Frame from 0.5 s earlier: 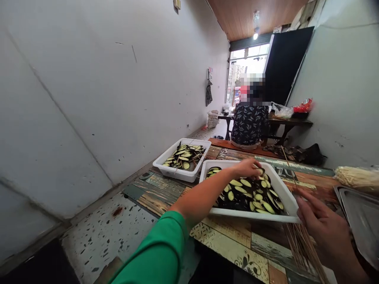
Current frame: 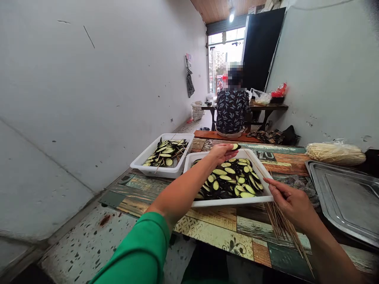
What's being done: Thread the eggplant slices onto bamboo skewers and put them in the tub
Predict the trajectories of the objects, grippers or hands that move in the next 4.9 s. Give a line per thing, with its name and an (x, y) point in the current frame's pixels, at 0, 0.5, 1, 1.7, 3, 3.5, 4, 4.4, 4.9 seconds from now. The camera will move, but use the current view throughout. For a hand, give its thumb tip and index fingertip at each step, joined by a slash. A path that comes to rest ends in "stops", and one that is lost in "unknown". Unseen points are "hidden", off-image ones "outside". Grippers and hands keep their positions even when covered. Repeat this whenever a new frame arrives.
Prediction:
bamboo skewer: (256, 167) (254, 169) (255, 169) (259, 168) (269, 159) (257, 170) stops
eggplant slice: (235, 147) (238, 147) (242, 147) (252, 151) (271, 171) (263, 179) stops
eggplant slice: hidden hidden hidden hidden hidden (236, 156) (236, 147) (238, 146) (239, 146)
left hand: (235, 146)/(234, 145) (236, 147)/(237, 146) (241, 147)/(241, 146) (253, 151)/(251, 151) (230, 179)/(230, 176) (241, 156)/(239, 153) (238, 148)/(236, 145) (241, 148)/(240, 145) (238, 147)/(240, 145)
right hand: (271, 187)/(263, 180) (268, 189)/(261, 182) (269, 188)/(262, 183) (269, 187)/(262, 183) (275, 180)/(267, 179) (268, 187)/(262, 192) stops

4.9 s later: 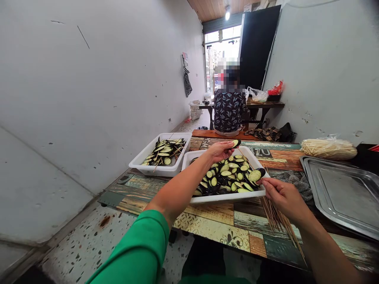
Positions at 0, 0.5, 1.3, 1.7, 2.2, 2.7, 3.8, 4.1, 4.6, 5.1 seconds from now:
bamboo skewer: (249, 166) (250, 166) (252, 164) (253, 164) (265, 159) (263, 156) (257, 159) (252, 167) stops
eggplant slice: (256, 175) (256, 176) (257, 174) (258, 173) (267, 167) (266, 167) (262, 170) (257, 174) stops
eggplant slice: (235, 144) (237, 143) (243, 143) (246, 143) (264, 158) (263, 158) (259, 161) (253, 166) stops
eggplant slice: hidden hidden hidden hidden hidden hidden hidden (231, 157) (234, 147) (239, 146)
left hand: (234, 144)/(236, 143) (237, 144)/(238, 143) (244, 145)/(245, 144) (248, 146)/(249, 144) (254, 156)/(253, 163) (233, 170)/(233, 165) (220, 178)/(225, 176) (233, 158)/(233, 158) (230, 148)/(233, 148) (235, 149)/(235, 147)
right hand: (263, 183)/(257, 187) (262, 183)/(255, 186) (261, 182)/(255, 185) (261, 181)/(256, 186) (269, 176)/(262, 179) (270, 176)/(263, 178) (267, 178)/(260, 181) (262, 182)/(256, 186) stops

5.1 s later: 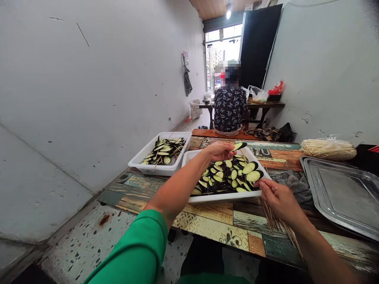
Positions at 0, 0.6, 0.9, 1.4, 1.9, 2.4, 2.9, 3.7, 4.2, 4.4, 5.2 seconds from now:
bamboo skewer: (249, 168) (254, 166) (252, 165) (251, 166) (250, 167) (251, 167) (257, 165) (259, 163) (255, 165) (254, 165) (248, 169)
eggplant slice: (254, 176) (257, 174) (256, 173) (256, 174) (254, 175) (255, 176) (261, 172) (264, 171) (260, 173) (260, 172) (254, 177)
eggplant slice: (250, 167) (254, 165) (252, 164) (251, 166) (250, 167) (251, 168) (258, 164) (261, 162) (257, 164) (256, 164) (250, 169)
eggplant slice: (239, 146) (248, 150) (248, 148) (232, 139) (238, 141) (244, 145) (252, 159) (254, 157) (250, 159) (250, 159) (242, 165)
eggplant slice: hidden hidden hidden hidden hidden hidden hidden hidden (232, 160) (234, 156) (235, 145)
left hand: (235, 148)/(235, 147) (247, 151)/(246, 152) (245, 149)/(243, 150) (228, 141)/(228, 141) (235, 143)/(234, 144) (244, 146)/(238, 147) (257, 157)/(250, 160) (240, 181)/(243, 175) (238, 146)/(236, 162) (240, 151)/(238, 156) (234, 145)/(231, 146)
right hand: (259, 184)/(254, 188) (261, 182)/(254, 185) (260, 182)/(253, 183) (260, 183)/(254, 186) (259, 183)/(253, 187) (259, 183)/(252, 188) (264, 181)/(258, 184) (268, 178)/(261, 182) (265, 179)/(260, 183) (264, 181)/(258, 184) (260, 183)/(255, 190)

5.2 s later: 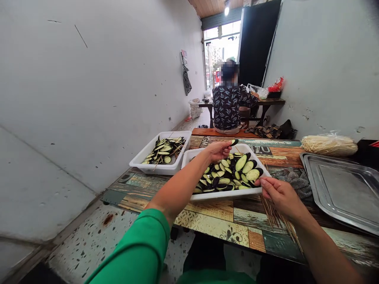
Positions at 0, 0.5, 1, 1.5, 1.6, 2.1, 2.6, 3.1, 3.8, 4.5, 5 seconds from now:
bamboo skewer: (248, 166) (248, 166) (247, 166) (248, 166) (248, 167) (250, 165) (254, 162) (254, 160) (253, 161) (247, 167) (247, 167)
eggplant slice: (253, 174) (254, 174) (253, 174) (254, 174) (254, 174) (255, 172) (258, 170) (260, 169) (259, 169) (253, 175) (253, 175)
eggplant slice: (249, 166) (250, 166) (249, 166) (249, 166) (249, 167) (251, 164) (254, 162) (256, 160) (256, 161) (249, 167) (249, 167)
eggplant slice: (242, 163) (243, 162) (242, 162) (242, 162) (242, 162) (244, 160) (247, 157) (250, 155) (249, 156) (242, 164) (242, 163)
eggplant slice: (234, 143) (236, 142) (235, 143) (237, 142) (238, 142) (241, 143) (245, 145) (249, 146) (248, 148) (240, 156) (239, 155)
small eggplant slice: hidden hidden hidden hidden hidden hidden hidden hidden (231, 171) (233, 148) (235, 144)
left hand: (233, 143)/(230, 145) (234, 144)/(233, 145) (234, 143)/(233, 144) (235, 144)/(233, 144) (237, 144)/(235, 146) (240, 144)/(236, 146) unknown
right hand: (259, 180)/(255, 187) (259, 180)/(254, 186) (258, 180)/(255, 187) (258, 180)/(255, 186) (258, 181)/(254, 187) (259, 179)/(255, 185) (262, 178)/(257, 182) (264, 176)/(259, 180) (264, 176)/(258, 179) (258, 180)/(255, 187) (258, 180)/(253, 186)

